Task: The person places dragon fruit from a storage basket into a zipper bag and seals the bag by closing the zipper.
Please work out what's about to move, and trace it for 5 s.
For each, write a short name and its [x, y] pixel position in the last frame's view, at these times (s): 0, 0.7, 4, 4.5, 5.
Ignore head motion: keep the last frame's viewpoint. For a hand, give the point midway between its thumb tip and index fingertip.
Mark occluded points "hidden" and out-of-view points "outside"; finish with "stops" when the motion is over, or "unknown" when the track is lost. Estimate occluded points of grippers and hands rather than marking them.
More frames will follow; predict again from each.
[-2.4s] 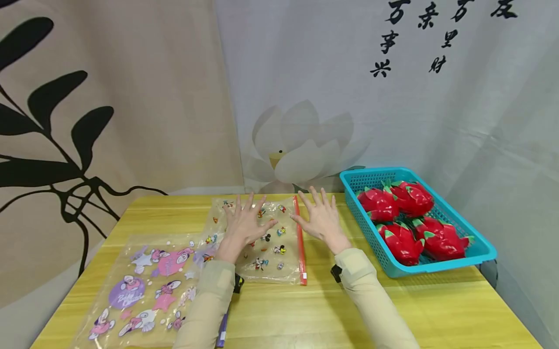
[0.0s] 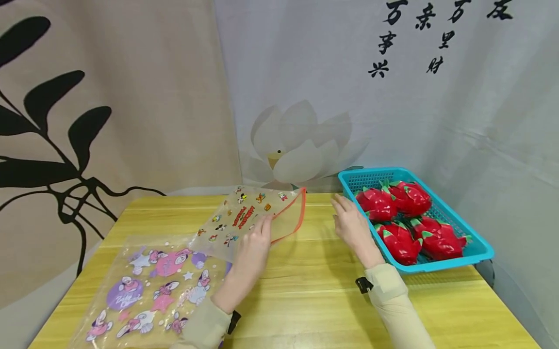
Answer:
clear cartoon bag with red zipper: [251, 223] [256, 221] [268, 222] stops
left hand: [261, 225] [248, 213] stops

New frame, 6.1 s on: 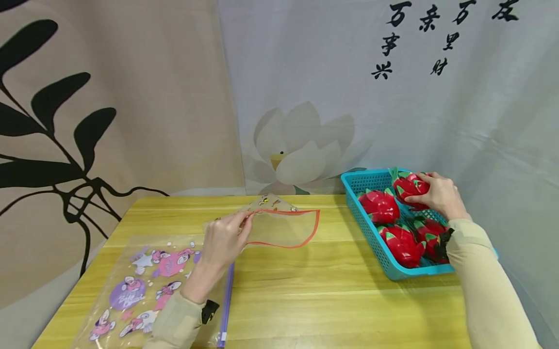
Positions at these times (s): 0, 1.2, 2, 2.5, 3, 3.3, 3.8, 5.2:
clear cartoon bag with red zipper: [272, 223] [269, 223] [264, 222] [255, 219] [254, 220] [255, 221] [251, 222] [252, 226]
red dragon fruit: [412, 190] [364, 187] [327, 221] [313, 236] [303, 234] [297, 229] [290, 229] [286, 224]
left hand: [247, 216] [243, 213] [240, 209] [238, 205] [242, 209] [243, 213] stops
right hand: [405, 186] [358, 196] [326, 236] [315, 252] [302, 250] [296, 243] [287, 240] [281, 223]

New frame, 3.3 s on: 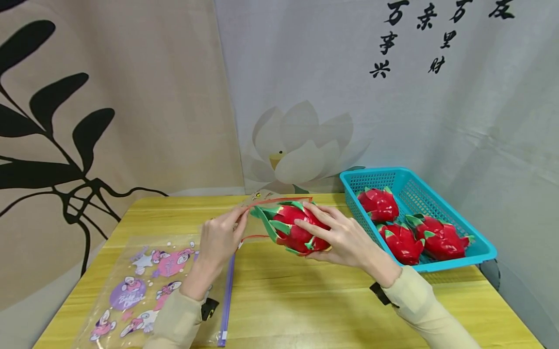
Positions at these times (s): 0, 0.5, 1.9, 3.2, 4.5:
red dragon fruit: [296, 228] [289, 227] [285, 222] [282, 221] [274, 227]
right hand: [296, 242] [287, 239] [280, 221] [276, 219] [268, 220]

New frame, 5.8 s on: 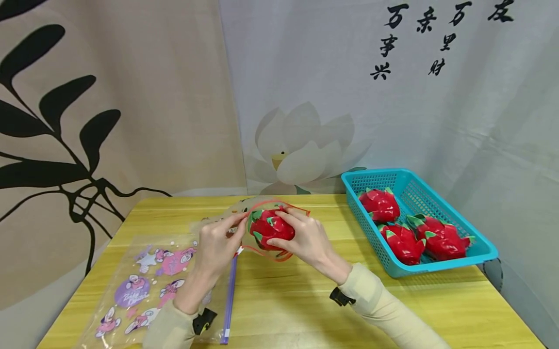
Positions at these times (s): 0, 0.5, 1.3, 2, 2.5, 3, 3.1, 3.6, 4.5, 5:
clear cartoon bag with red zipper: [250, 228] [253, 229] [259, 234] stops
red dragon fruit: [272, 229] [265, 234] [263, 236] [262, 237] [259, 234] [260, 236] [260, 236] [261, 235] [253, 233] [253, 233]
right hand: [267, 227] [258, 238] [256, 245] [255, 242] [257, 241] [264, 236] [263, 236] [262, 236] [248, 241] [251, 242]

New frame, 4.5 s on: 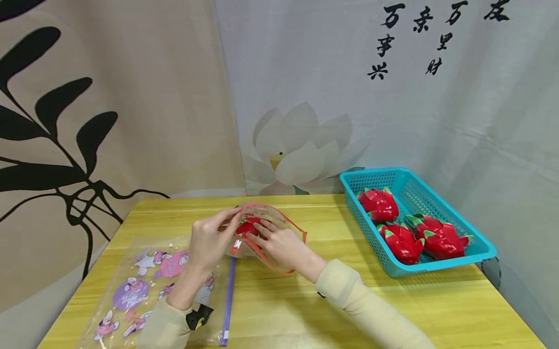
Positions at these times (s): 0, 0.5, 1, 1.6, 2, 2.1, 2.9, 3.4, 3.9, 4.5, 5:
red dragon fruit: [378, 206] [378, 206] [378, 206] [378, 206] [377, 205] [377, 205] [377, 205] [377, 204] [379, 201] [376, 191] [370, 182]
right hand: [246, 242] [249, 243] [294, 214] [353, 187] [360, 197] [361, 197] [362, 197] [363, 198] [364, 196] [369, 187] [364, 181]

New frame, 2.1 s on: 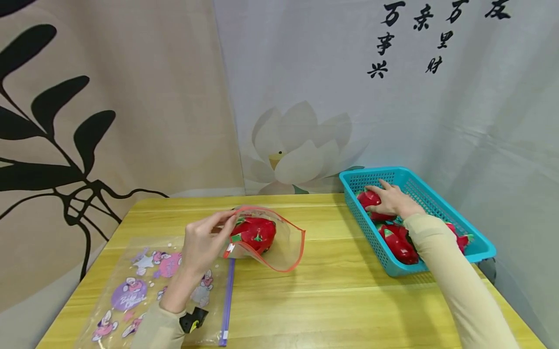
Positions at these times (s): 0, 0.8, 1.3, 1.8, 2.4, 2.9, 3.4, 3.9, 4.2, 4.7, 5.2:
clear cartoon bag with red zipper: [262, 238] [263, 237] [262, 238] [262, 238] [262, 238] [261, 237] [260, 237] [261, 239] [260, 242] [259, 239] [251, 235]
red dragon fruit: [376, 205] [377, 205] [377, 204] [378, 200] [375, 191] [370, 182] [355, 188] [344, 200] [342, 200] [336, 210] [318, 230]
left hand: [231, 218] [232, 218] [232, 218] [232, 218] [231, 217] [230, 217] [224, 216] [224, 221] [223, 225] [219, 220] [217, 212]
right hand: [360, 197] [362, 196] [362, 197] [364, 196] [369, 186] [364, 181] [348, 189] [337, 199] [335, 200] [328, 215] [314, 240]

